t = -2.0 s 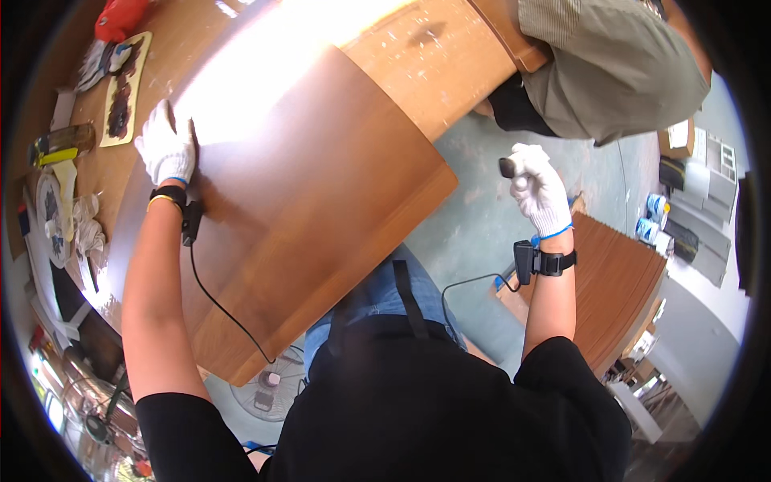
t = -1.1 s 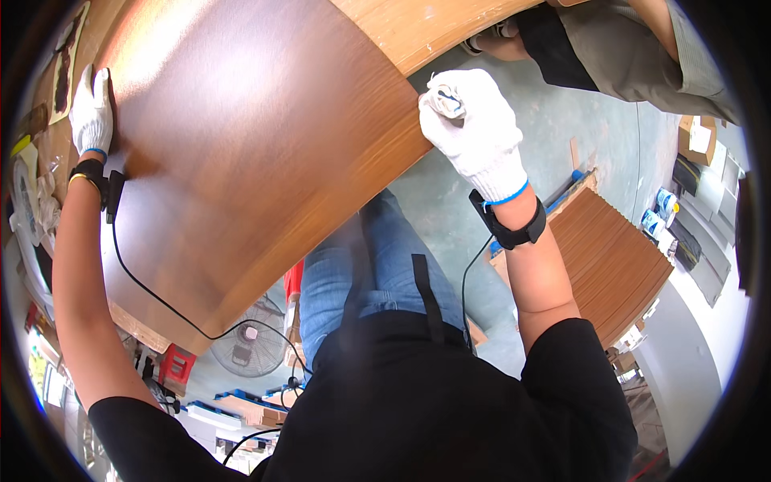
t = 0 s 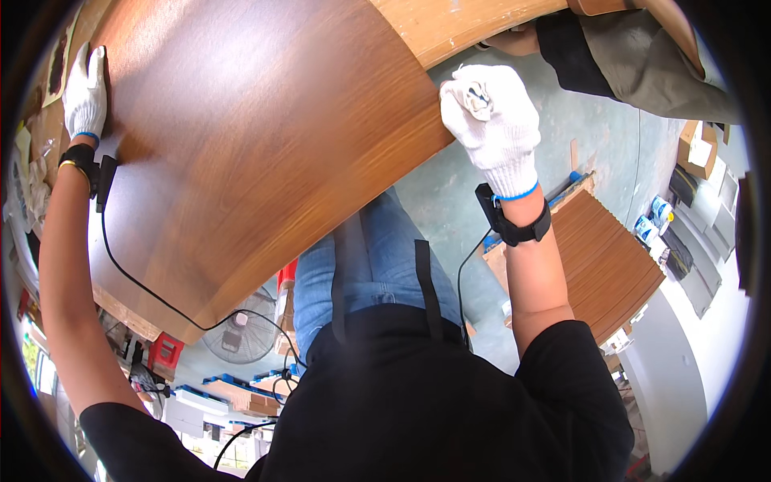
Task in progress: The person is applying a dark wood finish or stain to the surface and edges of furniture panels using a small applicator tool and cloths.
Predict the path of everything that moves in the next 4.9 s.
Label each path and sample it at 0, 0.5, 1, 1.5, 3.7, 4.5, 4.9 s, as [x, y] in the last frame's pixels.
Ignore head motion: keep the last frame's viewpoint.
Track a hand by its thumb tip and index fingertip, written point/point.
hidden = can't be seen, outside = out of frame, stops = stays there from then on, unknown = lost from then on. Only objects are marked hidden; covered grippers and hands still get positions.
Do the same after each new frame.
rolled cloth applicator with dark tip: [470, 96] [473, 111] [483, 118] [463, 158] [108, 190] [50, 204] [113, 284]
crumpled white rag: [33, 183] [33, 183] [33, 183] [33, 183] [33, 183] [58, 173] [113, 229]
left hand: [102, 53]/[86, 44] [104, 53]/[87, 43] [101, 54]/[86, 44] [100, 53]/[85, 45] [107, 178]/[122, 156] [55, 184]/[56, 190] [130, 253]/[116, 257]
right hand: [447, 104]/[458, 82] [455, 108]/[462, 87] [460, 116]/[471, 96] [462, 151]/[477, 139] [121, 176]/[133, 206] [230, 180]/[239, 180] [129, 253]/[114, 168]

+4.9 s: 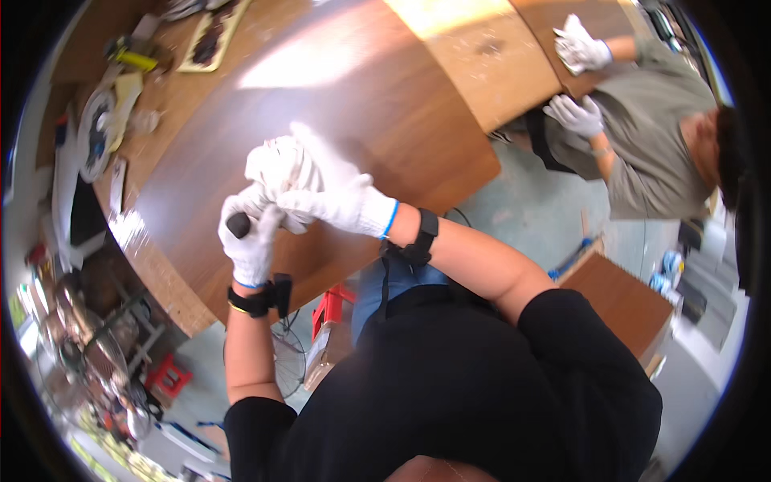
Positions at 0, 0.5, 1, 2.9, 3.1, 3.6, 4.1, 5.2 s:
rolled cloth applicator with dark tip: [240, 224] [324, 107] [329, 104] [330, 102] [329, 100] [330, 98] [331, 98] [335, 106]
crumpled white rag: [279, 175] [517, 189] [486, 171] [496, 184] [493, 175] [518, 209] [476, 223] [517, 194]
left hand: [272, 204]/[257, 203] [344, 101]/[332, 100] [344, 99]/[332, 99] [345, 98]/[331, 99] [344, 98]/[330, 98] [343, 96]/[330, 96] [343, 95]/[330, 97] [346, 102]/[337, 101]
right hand: [292, 194]/[300, 136] [501, 176]/[501, 176] [478, 157]/[480, 152] [487, 168]/[493, 165] [487, 165]/[493, 160] [509, 176]/[510, 177] [470, 212]/[471, 206] [503, 158]/[501, 149]

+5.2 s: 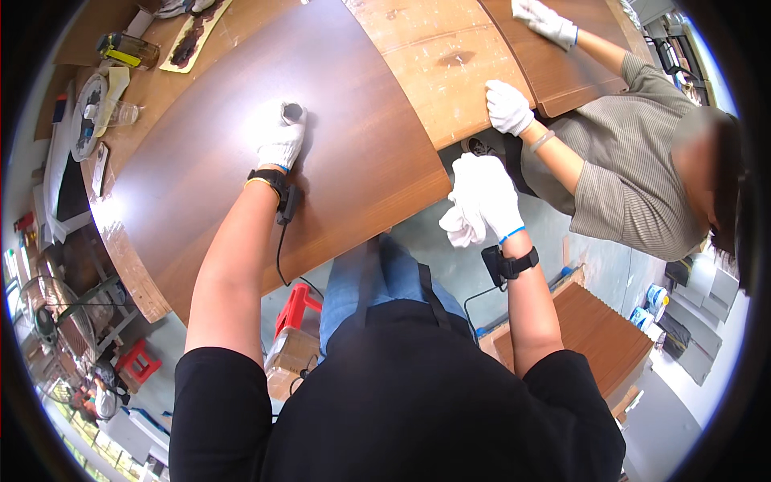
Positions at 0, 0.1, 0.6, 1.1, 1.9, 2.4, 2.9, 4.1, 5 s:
rolled cloth applicator with dark tip: [292, 113] [292, 114] [294, 116] [300, 118] [301, 113] [277, 141] outside outside outside
crumpled white rag: [463, 214] [456, 189] [434, 82] [395, 31] [395, 1] stops
left hand: [302, 110]/[294, 108] [300, 110]/[295, 109] [302, 110]/[299, 112] [306, 111]/[303, 119] [320, 106]/[310, 109] [286, 132]/[302, 118] [259, 94]/[249, 75] [243, 99]/[236, 78] [242, 99]/[235, 79]
right hand: [457, 175]/[458, 166] [465, 147]/[460, 150] [438, 54]/[435, 54] [384, 10]/[376, 7] [360, 116]/[356, 101] [287, 162]/[293, 132] outside outside outside

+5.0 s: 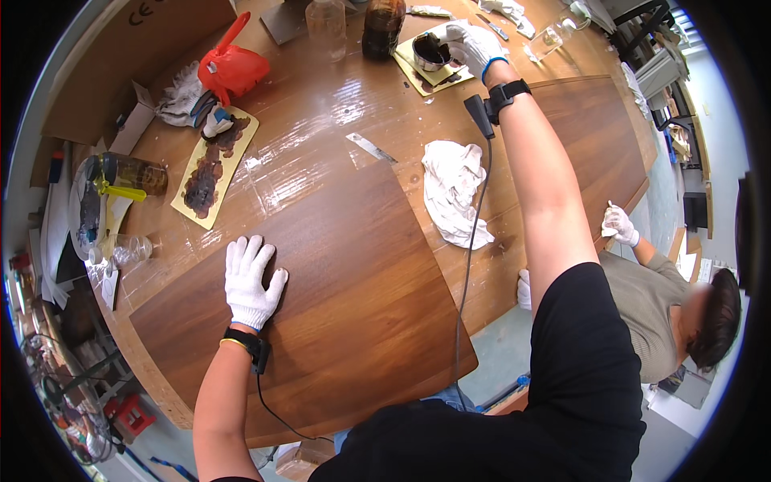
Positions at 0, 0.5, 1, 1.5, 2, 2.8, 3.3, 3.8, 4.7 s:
rolled cloth applicator with dark tip: [448, 46] [339, 64] [216, 138] [222, 147] [216, 150] [244, 171] [390, 356] [483, 364] [484, 339]
left hand: [279, 272]/[269, 249] [283, 271]/[273, 248] [282, 270]/[272, 250] [285, 270]/[273, 252] [286, 270]/[274, 249] [284, 267]/[273, 244] [281, 258]/[269, 236] [278, 262]/[268, 239] [311, 231]/[286, 198]
right hand: [438, 39]/[440, 42] [341, 67]/[338, 65] [222, 162]/[219, 143] [223, 157]/[223, 142] [216, 163]/[218, 150] [251, 160]/[248, 156] [403, 355]/[395, 341] [488, 371]/[490, 360] [488, 345]/[486, 329]

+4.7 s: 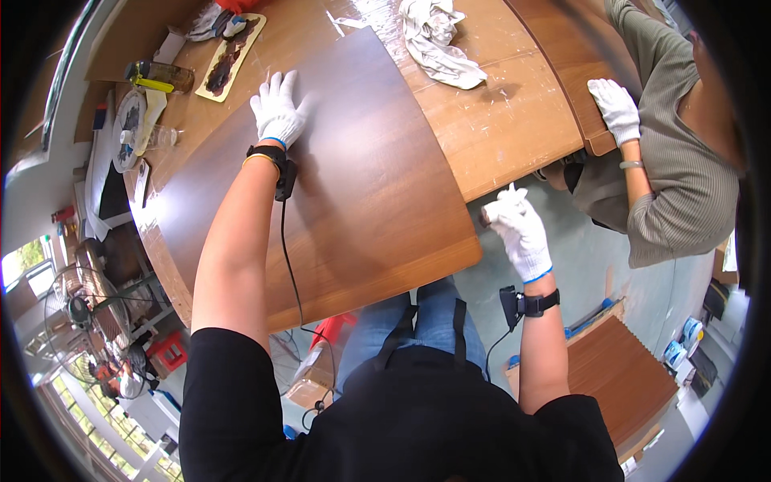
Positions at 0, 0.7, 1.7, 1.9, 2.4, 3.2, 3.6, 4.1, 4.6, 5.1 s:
rolled cloth applicator with dark tip: [496, 208] [443, 100] [471, 90] [494, 125] [485, 125] [479, 125] [479, 125] [478, 125] [481, 124] [489, 124]
left hand: [312, 97]/[290, 73] [312, 98]/[294, 72] [440, 198]/[441, 187] [329, 130]/[314, 107] [307, 126]/[292, 106] stops
right hand: [501, 215]/[499, 197] [447, 98]/[445, 89] [484, 93]/[472, 82] [504, 123]/[501, 118] [491, 125]/[491, 124] [486, 123]/[484, 124] [487, 122]/[485, 124] [485, 122]/[483, 123] [486, 121]/[488, 123] [500, 126]/[495, 121]

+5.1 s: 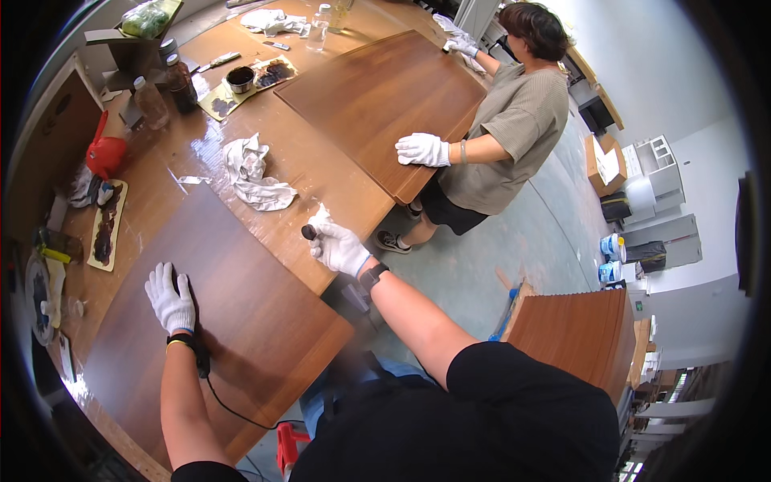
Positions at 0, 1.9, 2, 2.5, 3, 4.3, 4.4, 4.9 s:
rolled cloth applicator with dark tip: [313, 227] [308, 220] [307, 220] [307, 220] [307, 219] [310, 224] [315, 214] [316, 209]
right hand: [322, 224]/[317, 222] [321, 213]/[307, 216] [322, 213]/[307, 216] [321, 213]/[306, 215] [321, 213]/[307, 215] [319, 207]/[310, 210] [323, 206]/[313, 209] [327, 202]/[315, 204]

